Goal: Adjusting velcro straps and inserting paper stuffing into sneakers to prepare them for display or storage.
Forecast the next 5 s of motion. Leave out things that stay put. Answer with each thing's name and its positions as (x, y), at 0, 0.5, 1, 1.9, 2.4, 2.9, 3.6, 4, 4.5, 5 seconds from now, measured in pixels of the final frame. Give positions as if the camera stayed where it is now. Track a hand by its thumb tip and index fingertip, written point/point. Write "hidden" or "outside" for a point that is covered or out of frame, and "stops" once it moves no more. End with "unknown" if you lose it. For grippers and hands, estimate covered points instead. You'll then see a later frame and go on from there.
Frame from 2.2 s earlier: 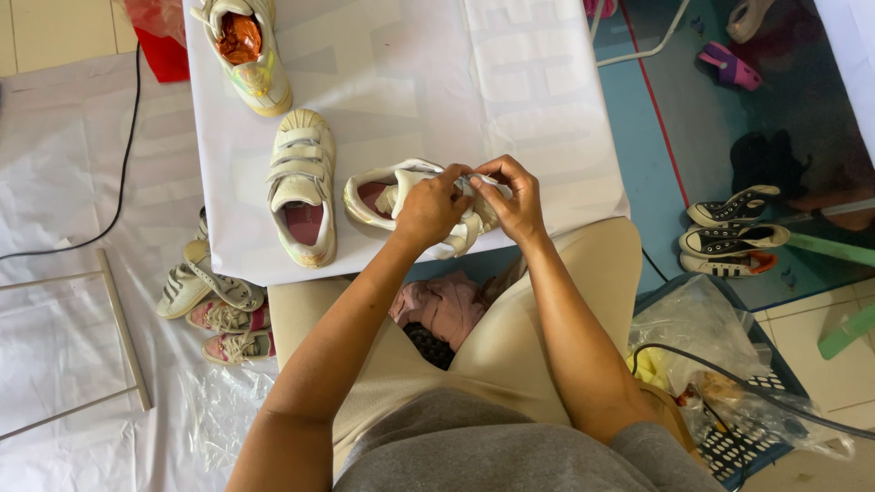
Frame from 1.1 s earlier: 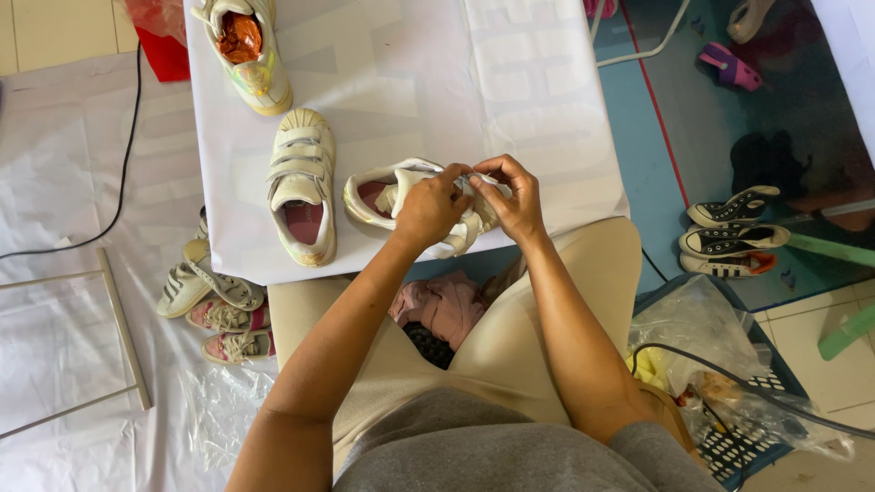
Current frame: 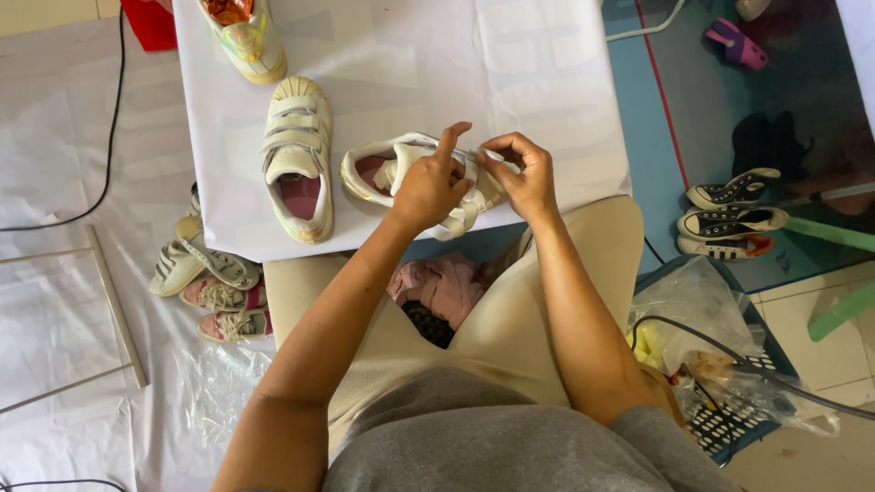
white velcro-strap sneaker: (422, 179) (423, 179) (422, 177) (432, 182) (420, 176) (424, 166) (442, 194) (441, 195) (452, 186) (461, 180)
left hand: (464, 188)/(465, 127) (461, 194)/(470, 128) (466, 203)/(473, 135) (471, 193)/(482, 154) (452, 160)/(460, 138) (373, 99)/(399, 96) (459, 182)/(423, 143) (437, 179)/(428, 161) (420, 147)/(409, 150) (423, 155)/(417, 149)
right hand: (477, 157)/(484, 149) (483, 174)/(477, 163) (485, 179)/(473, 168) (479, 187)/(479, 158) (467, 184)/(476, 143) (447, 184)/(462, 138) (457, 174)/(457, 162) (460, 171)/(454, 167) (474, 154)/(468, 155) (489, 142)/(486, 142)

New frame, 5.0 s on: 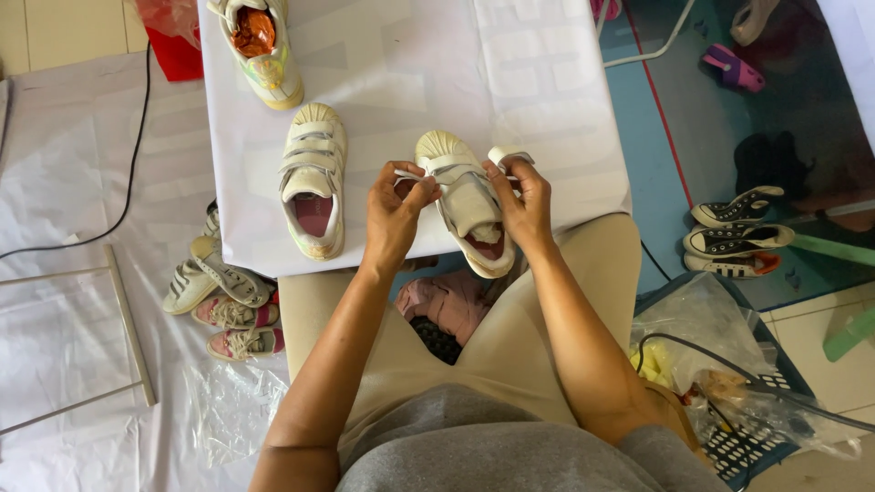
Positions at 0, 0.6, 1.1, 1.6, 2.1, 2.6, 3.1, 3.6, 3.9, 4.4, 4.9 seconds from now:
white velcro-strap sneaker: (465, 204) (462, 208) (476, 220) (490, 200) stops
left hand: (429, 181)/(423, 175) (467, 208)/(462, 200) (484, 234)/(485, 230) (474, 202)/(451, 182) (471, 189)/(472, 171) (466, 186)/(474, 167) (461, 186)/(472, 164) (479, 170)/(475, 174) (461, 163)/(467, 172) (463, 167)/(467, 173) (468, 170)/(468, 169)
right hand: (491, 168)/(489, 168) (472, 188)/(462, 163) (495, 198)/(462, 201) (503, 166)/(491, 143) (522, 158)/(512, 138) (495, 182)/(491, 166) (494, 180)/(492, 168) (494, 184)/(497, 176) (489, 179)/(491, 173) stops

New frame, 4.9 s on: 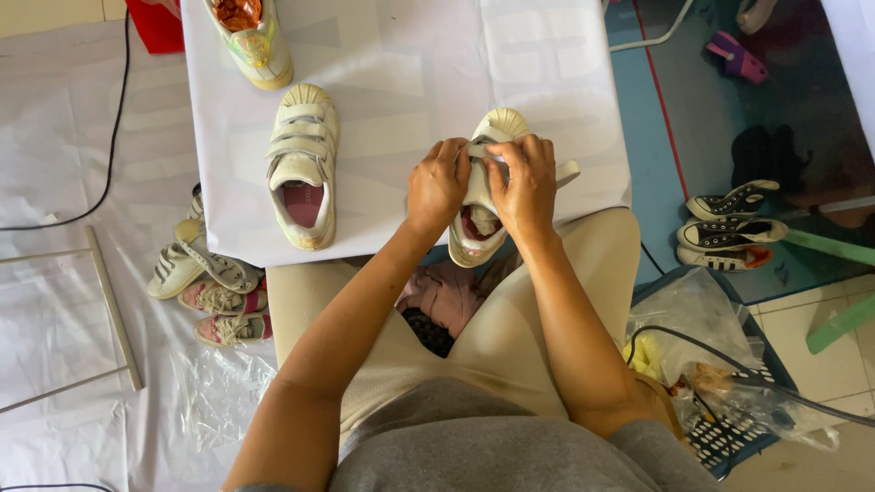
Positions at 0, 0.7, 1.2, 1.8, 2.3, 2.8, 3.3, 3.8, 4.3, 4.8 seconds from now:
white velcro-strap sneaker: (488, 187) (488, 197) (488, 199) (484, 211) (476, 213) (478, 215) (484, 213) (471, 215) stops
left hand: (464, 152)/(464, 151) (454, 183)/(453, 166) (450, 193)/(454, 172) (450, 222)/(441, 193) (425, 194)/(434, 198) (424, 195)/(432, 198) (439, 195)/(441, 195) (430, 202)/(435, 197) (430, 202)/(431, 195) (439, 185)/(447, 198)
right hand: (486, 161)/(489, 153) (475, 173)/(483, 165) (472, 183)/(481, 173) (468, 190)/(469, 191) (459, 190)/(462, 186) (452, 194)/(464, 180) (468, 187)/(471, 176) (457, 199)/(459, 181) stops

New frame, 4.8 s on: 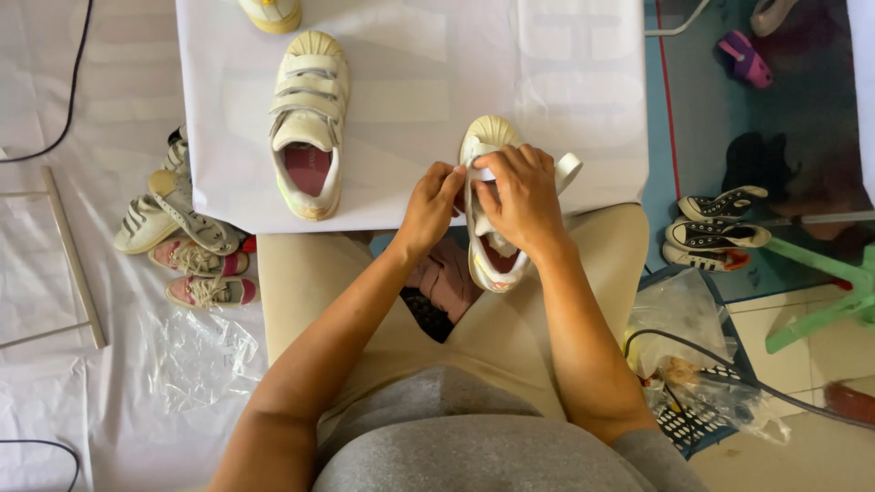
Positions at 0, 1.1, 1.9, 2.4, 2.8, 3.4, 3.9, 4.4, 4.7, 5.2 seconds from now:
left hand: (460, 167)/(464, 180) (407, 145)/(418, 157) (490, 201)/(481, 171) (471, 191)/(486, 172) (479, 182)/(497, 165) (501, 190)/(500, 167) (496, 193)/(484, 171) (491, 188)/(480, 168) (488, 185)/(482, 164) (482, 166)/(484, 158)
right hand: (476, 187)/(479, 166) (499, 187)/(489, 157) (502, 176)/(503, 135) (526, 174)/(527, 170) (529, 179)/(523, 170) (513, 195)/(520, 170) (510, 189)/(536, 144) (512, 184)/(504, 157) (512, 176)/(505, 161) (514, 160)/(508, 155)

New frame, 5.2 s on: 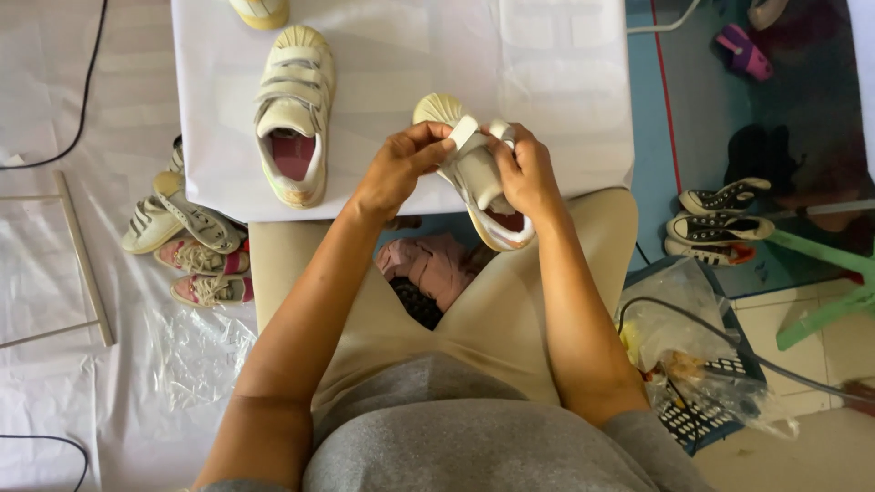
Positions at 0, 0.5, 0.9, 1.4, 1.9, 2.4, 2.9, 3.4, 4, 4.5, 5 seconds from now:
left hand: (459, 144)/(461, 137) (465, 141)/(465, 130) (469, 142)/(466, 135) (474, 158)/(469, 143) stops
right hand: (491, 139)/(486, 135) (492, 132)/(491, 148) (487, 132)/(494, 140) (497, 143)/(498, 133) (492, 156)/(490, 146) (488, 145)/(498, 124) (513, 122)/(506, 125) (518, 118)/(516, 118) (492, 144)/(498, 142) (496, 147)/(498, 142) (489, 149)/(497, 140)

